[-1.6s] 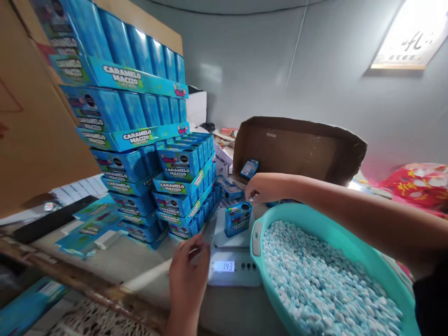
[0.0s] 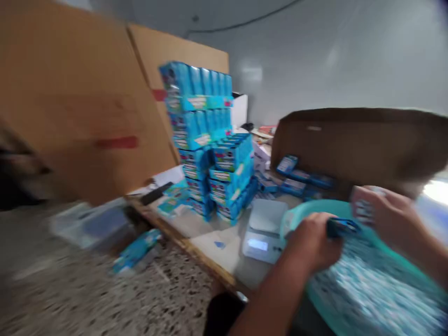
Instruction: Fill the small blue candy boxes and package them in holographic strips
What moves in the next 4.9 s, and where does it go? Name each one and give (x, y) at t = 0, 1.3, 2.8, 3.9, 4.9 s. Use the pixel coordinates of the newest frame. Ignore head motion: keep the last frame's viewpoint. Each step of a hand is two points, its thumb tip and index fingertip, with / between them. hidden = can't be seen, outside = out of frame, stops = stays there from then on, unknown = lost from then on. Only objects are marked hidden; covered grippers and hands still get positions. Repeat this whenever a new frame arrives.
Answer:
small blue candy box: (342, 228) (332, 225) (329, 227) (264, 204) (269, 194)
left hand: (340, 240)/(340, 222) (333, 231)/(334, 215) (334, 234)/(335, 216) (260, 206)/(251, 193) (266, 207)/(266, 192)
right hand: (354, 188)/(362, 206) (346, 197)/(355, 210) (340, 215)/(341, 224) (333, 253)/(329, 254) (326, 207)/(316, 217)

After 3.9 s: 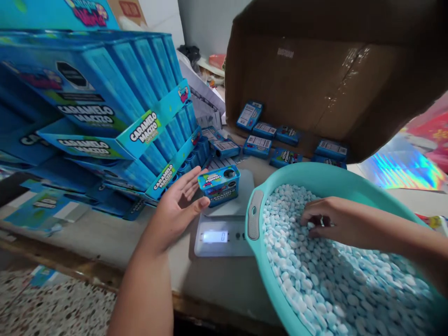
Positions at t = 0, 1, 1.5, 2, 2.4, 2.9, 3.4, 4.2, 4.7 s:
small blue candy box: (220, 186) (226, 173) (257, 189) (225, 184) (224, 185) (224, 185) (240, 183) (241, 181) (251, 184)
left hand: (211, 196)/(200, 167) (223, 195)/(221, 169) (244, 203)/(245, 179) (218, 194)/(199, 174) (202, 192)/(196, 172) (210, 194)/(201, 174) (236, 213)/(262, 207) (226, 216)/(264, 210) (230, 222)/(278, 220)
right hand: (307, 230)/(302, 232) (312, 184)/(295, 195) (317, 187)/(301, 208) unknown

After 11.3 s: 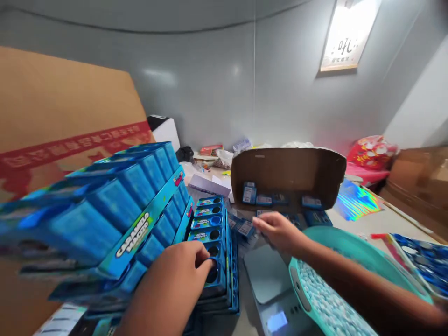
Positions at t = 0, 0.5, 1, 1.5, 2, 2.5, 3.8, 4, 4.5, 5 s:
round blue cap: hidden hidden (220, 258) (213, 252) stops
round blue cap: hidden hidden hidden hidden (266, 270) hidden hidden (215, 231) stops
round blue cap: hidden hidden hidden hidden hidden hidden (297, 248) (272, 237) (231, 217) (225, 214)
left hand: (205, 260)/(206, 266) (208, 273)/(211, 262) (214, 256)/(225, 251) (210, 252)/(208, 239) (277, 292)/(278, 263) (249, 260)/(257, 255) (246, 219)/(248, 223) (275, 245)/(278, 226) (231, 215)/(231, 223) (217, 207)/(210, 204)
right hand: (247, 213)/(260, 231) (280, 246)/(287, 291) (237, 239)/(243, 290) (263, 222)/(258, 252) (268, 228)/(272, 245) (256, 238)/(254, 254) (282, 203)/(294, 226) (264, 209)/(275, 225) (265, 205)/(265, 223) (296, 198)/(303, 229)

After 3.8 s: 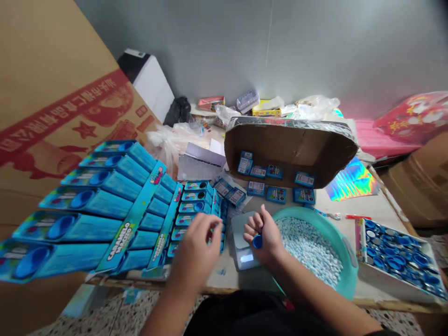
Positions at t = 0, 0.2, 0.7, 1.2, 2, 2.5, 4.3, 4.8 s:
round blue cap: (257, 242) (236, 236) (209, 209) (205, 202) (199, 194) hidden hidden hidden
left hand: (217, 220)/(220, 220) (233, 250)/(240, 234) (208, 209)/(209, 213) (200, 193)/(192, 193) (196, 194)/(194, 196) (200, 195)/(193, 194) unknown
right hand: (259, 200)/(260, 226) (241, 203)/(242, 226) (242, 200)/(235, 220) (271, 201)/(268, 227) (276, 198)/(279, 218) (279, 202)/(278, 223) (197, 190)/(206, 181) (198, 190)/(203, 181)

